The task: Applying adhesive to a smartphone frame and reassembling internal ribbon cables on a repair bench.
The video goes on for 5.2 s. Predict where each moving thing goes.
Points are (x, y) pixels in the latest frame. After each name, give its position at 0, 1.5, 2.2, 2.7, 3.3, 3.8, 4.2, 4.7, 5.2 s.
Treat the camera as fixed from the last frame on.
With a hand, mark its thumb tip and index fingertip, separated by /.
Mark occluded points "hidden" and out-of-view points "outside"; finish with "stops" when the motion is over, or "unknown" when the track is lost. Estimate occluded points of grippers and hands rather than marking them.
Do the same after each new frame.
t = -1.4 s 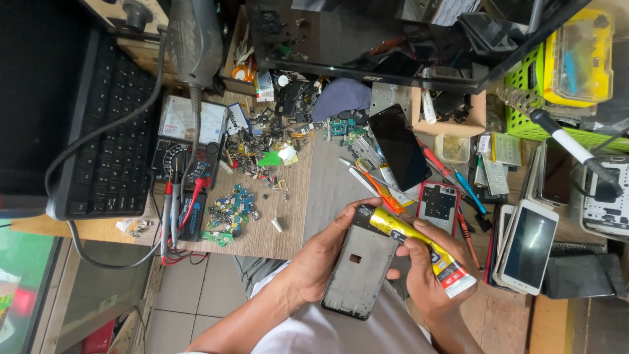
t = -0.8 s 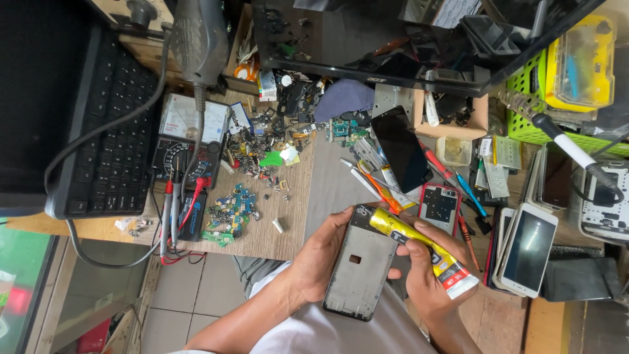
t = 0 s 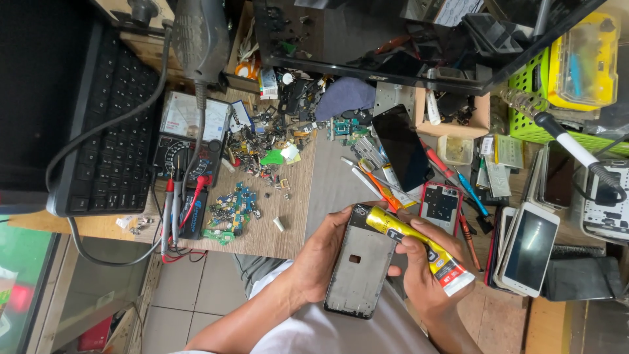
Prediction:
yellow adhesive tube: (419, 247) (418, 247) (424, 249) (426, 250) (425, 246) (426, 248) (425, 249) (433, 248) (425, 244)
right hand: (411, 240)/(422, 226) (410, 239)/(421, 225) (416, 239)/(423, 226) (419, 238)/(428, 227) (420, 239)/(426, 225) (421, 239)/(427, 226) (422, 239)/(428, 227) (431, 240)/(438, 229) (422, 236)/(429, 224)

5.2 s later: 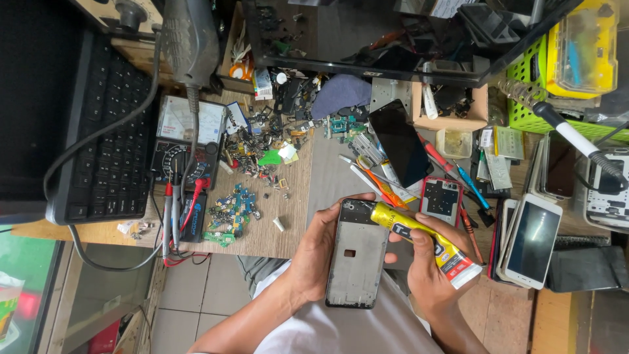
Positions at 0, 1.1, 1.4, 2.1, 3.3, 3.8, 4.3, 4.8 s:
yellow adhesive tube: (425, 240) (434, 246) (437, 246) (438, 247) (445, 251) (445, 250) (446, 253) (438, 226)
left hand: (340, 205)/(376, 196) (345, 206)/(381, 200) (344, 205)/(380, 200) (343, 206)/(378, 201) (343, 206)/(383, 202) (342, 205)/(381, 200) (342, 206)/(381, 201) (328, 201)/(357, 184)
right hand: (421, 232)/(428, 219) (430, 235)/(437, 226) (432, 236)/(441, 226) (432, 234)/(441, 225) (443, 238)/(450, 231) (440, 237)/(450, 230) (442, 240)/(450, 231) (445, 218)/(445, 203)

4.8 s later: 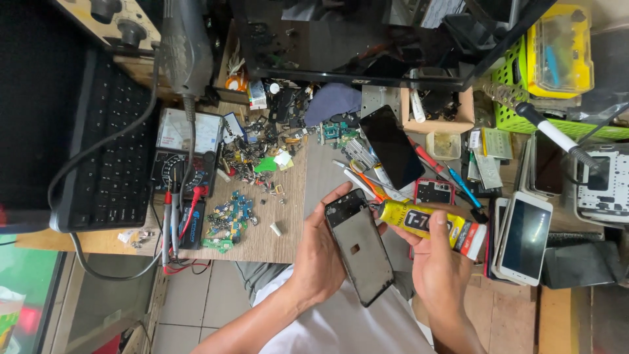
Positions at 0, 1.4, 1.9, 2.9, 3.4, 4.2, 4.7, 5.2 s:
yellow adhesive tube: (429, 224) (415, 220) (416, 223) (417, 224) (420, 224) stops
left hand: (322, 203)/(350, 185) (321, 192)/(372, 191) (324, 194)/(373, 193) (324, 194)/(373, 196) stops
right hand: (436, 216)/(436, 201) (411, 213)/(411, 202) (413, 217)/(413, 205) (415, 216)/(415, 204) (415, 217)/(417, 206) stops

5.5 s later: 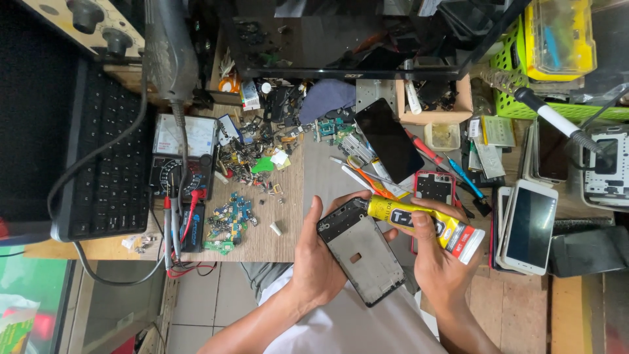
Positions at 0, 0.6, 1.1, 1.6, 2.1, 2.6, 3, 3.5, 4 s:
gray and black smartphone frame: (361, 252) (361, 250) (362, 248) (338, 228) (359, 247) (364, 230) stops
yellow adhesive tube: (424, 223) (422, 224) (415, 235) (433, 234) (438, 205) (386, 242) (378, 241) stops
left hand: (319, 196)/(370, 197) (319, 197)/(369, 195) (319, 198)/(365, 193) (279, 201)/(314, 180) (324, 204)/(379, 197) (339, 211)/(376, 184) stops
right hand: (418, 217)/(422, 206) (417, 217)/(420, 207) (407, 229)/(419, 214) (439, 225)/(443, 192) (445, 194)/(426, 176) (376, 238)/(373, 225) (371, 238)/(366, 224) stops

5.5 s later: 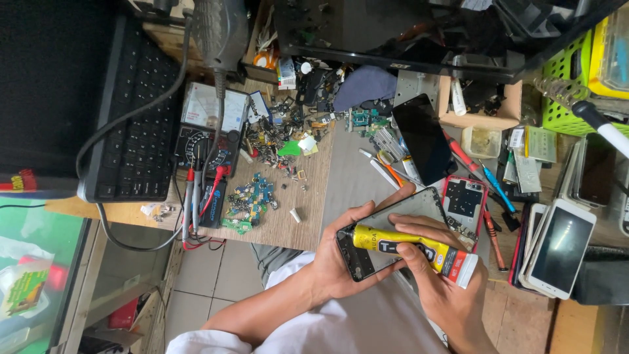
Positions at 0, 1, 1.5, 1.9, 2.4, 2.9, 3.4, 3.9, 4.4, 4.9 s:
yellow adhesive tube: (412, 249) (410, 247) (412, 247) (416, 245) (417, 245) (418, 242) (418, 243) (420, 244) (425, 241) (418, 244)
right hand: (406, 246)/(401, 229) (404, 242)/(399, 226) (406, 242)/(400, 226) (410, 240)/(406, 224) (409, 241)/(406, 224) (411, 237)/(408, 223) (411, 237)/(408, 223) (413, 238)/(410, 224) (417, 236)/(415, 224) (410, 239)/(407, 225)

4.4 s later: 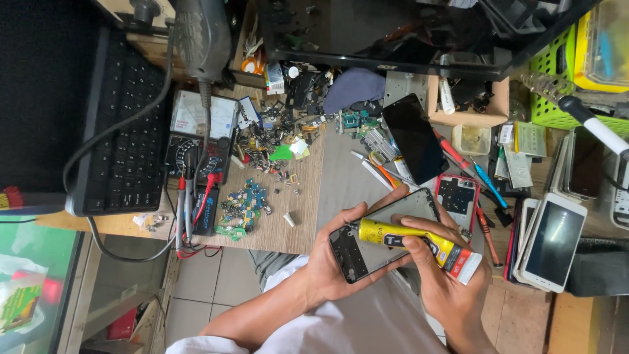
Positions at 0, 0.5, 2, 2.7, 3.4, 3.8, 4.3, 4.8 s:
right hand: (410, 238)/(407, 226) (403, 242)/(399, 228) (410, 241)/(408, 227) (412, 239)/(408, 226) (418, 236)/(411, 229) stops

